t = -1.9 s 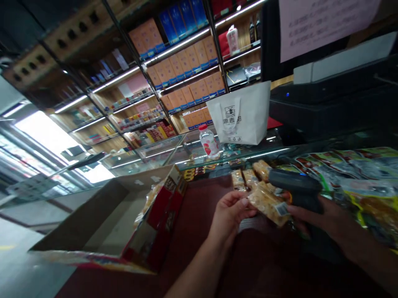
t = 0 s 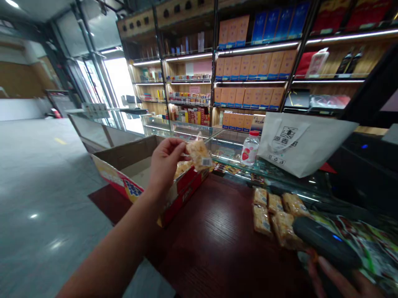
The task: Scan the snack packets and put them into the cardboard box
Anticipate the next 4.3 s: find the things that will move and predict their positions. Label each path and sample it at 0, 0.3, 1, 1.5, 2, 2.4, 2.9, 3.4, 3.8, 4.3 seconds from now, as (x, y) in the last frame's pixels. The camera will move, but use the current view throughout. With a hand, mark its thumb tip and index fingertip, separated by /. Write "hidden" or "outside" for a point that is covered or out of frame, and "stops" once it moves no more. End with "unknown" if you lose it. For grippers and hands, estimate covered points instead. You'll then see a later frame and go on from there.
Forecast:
dark handheld barcode scanner: hidden hidden (318, 245) (349, 249) (345, 249) (327, 248) (333, 249) (326, 251) (319, 252) (323, 254)
clear-wrapped golden snack packet: (200, 155) (164, 160) hidden hidden hidden hidden hidden hidden hidden hidden
clear-wrapped golden snack packet: (262, 220) (262, 220) (262, 220) (262, 220) (261, 213) (287, 229) (282, 226) (263, 200) (264, 200) (246, 187)
left hand: (188, 145)/(185, 145) (168, 151)/(162, 150) (161, 163)/(160, 163) (259, 204)/(263, 202) (265, 229)/(258, 205) (305, 261)/(274, 218) (273, 212)/(264, 210) (254, 194)/(249, 193) (253, 193)/(249, 193) (232, 183)/(231, 181)

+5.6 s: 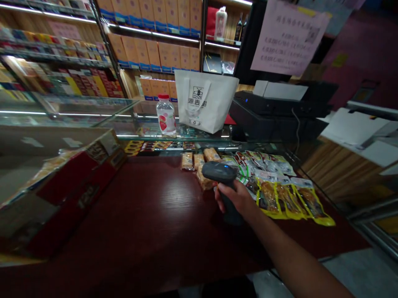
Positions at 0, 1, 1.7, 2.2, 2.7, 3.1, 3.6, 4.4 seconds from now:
dark handheld barcode scanner: (224, 182) (223, 182) (233, 176) (231, 176) (223, 180) (216, 189) stops
clear-wrapped golden snack packet: (204, 178) (204, 178) (205, 176) (203, 179) (199, 191) (174, 173) stops
right hand: (217, 184)/(214, 190) (217, 183)/(215, 188) (227, 175)/(222, 178) (220, 178)/(222, 180) (213, 188)/(216, 188) (209, 191)/(210, 203) (209, 195)/(210, 207) (210, 194)/(211, 208)

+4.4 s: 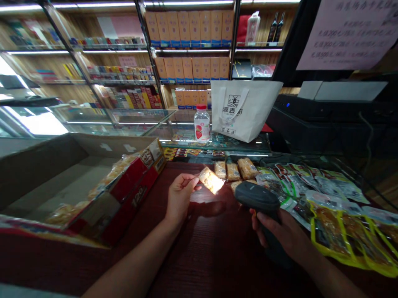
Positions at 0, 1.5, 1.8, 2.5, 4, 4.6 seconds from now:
dark handheld barcode scanner: (262, 209) (383, 177) (267, 190) (224, 194) (225, 197) (228, 199)
clear-wrapped golden snack packet: (220, 170) (220, 170) (216, 174) (205, 188) (195, 175) (195, 180)
left hand: (200, 178)/(196, 180) (215, 183)/(219, 166) unknown
right hand: (256, 211)/(255, 227) outside/(324, 176) (259, 180)/(248, 192) (211, 195)/(220, 197) (218, 203)/(222, 209) (219, 205)/(228, 218)

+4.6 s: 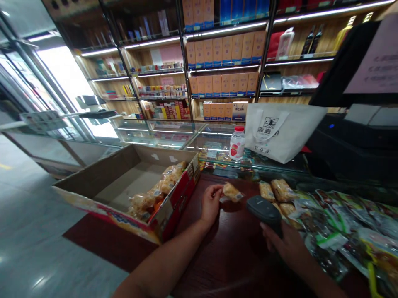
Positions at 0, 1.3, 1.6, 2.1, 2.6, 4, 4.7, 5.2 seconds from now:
dark handheld barcode scanner: (268, 218) (374, 295) outside outside (327, 224) (302, 252) (314, 263) (319, 261)
clear-wrapped golden snack packet: (278, 212) (278, 212) (278, 212) (278, 212) (275, 211) (241, 196) (238, 197) (158, 174)
clear-wrapped golden snack packet: (266, 191) (266, 191) (266, 191) (266, 191) (263, 189) (256, 191) stops
left hand: (221, 190)/(223, 188) (175, 242)/(174, 233) (186, 277)/(187, 261) (259, 225)/(263, 224) (262, 204)/(263, 200) (228, 192)/(226, 195) (218, 192)/(218, 194) (150, 172)/(142, 172)
right hand: (260, 223)/(268, 237) (353, 295)/(345, 286) outside outside (319, 220)/(313, 234) (297, 253)/(291, 271) (307, 270)/(299, 281) unknown

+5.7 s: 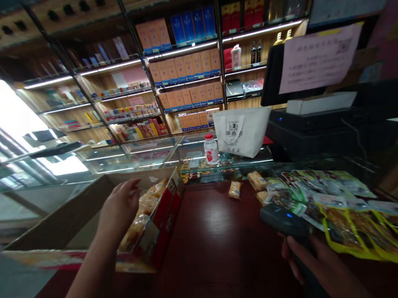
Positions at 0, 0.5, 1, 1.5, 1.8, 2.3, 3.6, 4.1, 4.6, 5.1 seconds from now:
dark handheld barcode scanner: (290, 231) (298, 232) (289, 232) (294, 238) (294, 244) (280, 243) (262, 202) (267, 209) (299, 222) (301, 218)
clear-wrapped golden snack packet: (235, 190) (237, 184) (234, 209) (228, 208) (231, 205) (230, 203) (152, 176) hidden hidden hidden
clear-wrapped golden snack packet: (257, 180) (257, 180) (257, 180) (257, 180) (257, 180) (257, 180) (257, 180) (257, 180) (256, 176) (248, 182)
left hand: (146, 191)/(148, 183) (243, 189)/(234, 182) (237, 209)/(229, 199) (227, 207)/(217, 192) (228, 208)/(218, 198) (224, 205)/(216, 198) (152, 169)/(145, 173) (168, 167)/(161, 167) (260, 185)/(254, 170) (256, 190)/(243, 171)
right hand: (288, 238)/(287, 255) (298, 238)/(291, 251) (286, 235)/(283, 249) (288, 244)/(289, 256) (287, 250)/(289, 263) (275, 252)/(275, 260) (258, 200)/(250, 205) (265, 204)/(257, 210) (297, 215)/(283, 223) (300, 212)/(286, 218)

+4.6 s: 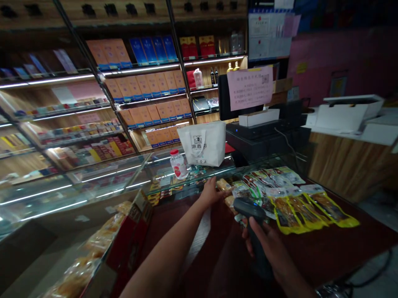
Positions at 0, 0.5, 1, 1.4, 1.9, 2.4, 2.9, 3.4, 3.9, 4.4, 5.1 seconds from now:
dark handheld barcode scanner: (253, 221) (255, 217) (237, 219) (234, 218) (228, 231) (223, 240) (222, 241) (223, 242) (232, 235) (232, 236) (261, 222)
clear-wrapped golden snack packet: (223, 186) (216, 193) (216, 223) (212, 225) (188, 223) (185, 224) (184, 225) (182, 226) (110, 208) hidden hidden
left hand: (226, 194)/(221, 180) (223, 200)/(210, 183) (215, 235)/(205, 214) (201, 228)/(199, 222) (172, 233)/(173, 233) (167, 236)/(171, 235) (168, 236)/(171, 236) (164, 239)/(170, 238) (90, 211)/(89, 210) (105, 215)/(107, 216) unknown
right hand: (249, 215)/(244, 226) (251, 212)/(246, 221) (225, 223)/(229, 222) (222, 223)/(226, 222) (223, 238)/(228, 246) (216, 250)/(225, 257) (216, 252)/(225, 259) (216, 252)/(226, 265) (225, 244)/(233, 257) (227, 246)/(234, 256) (255, 224)/(251, 231)

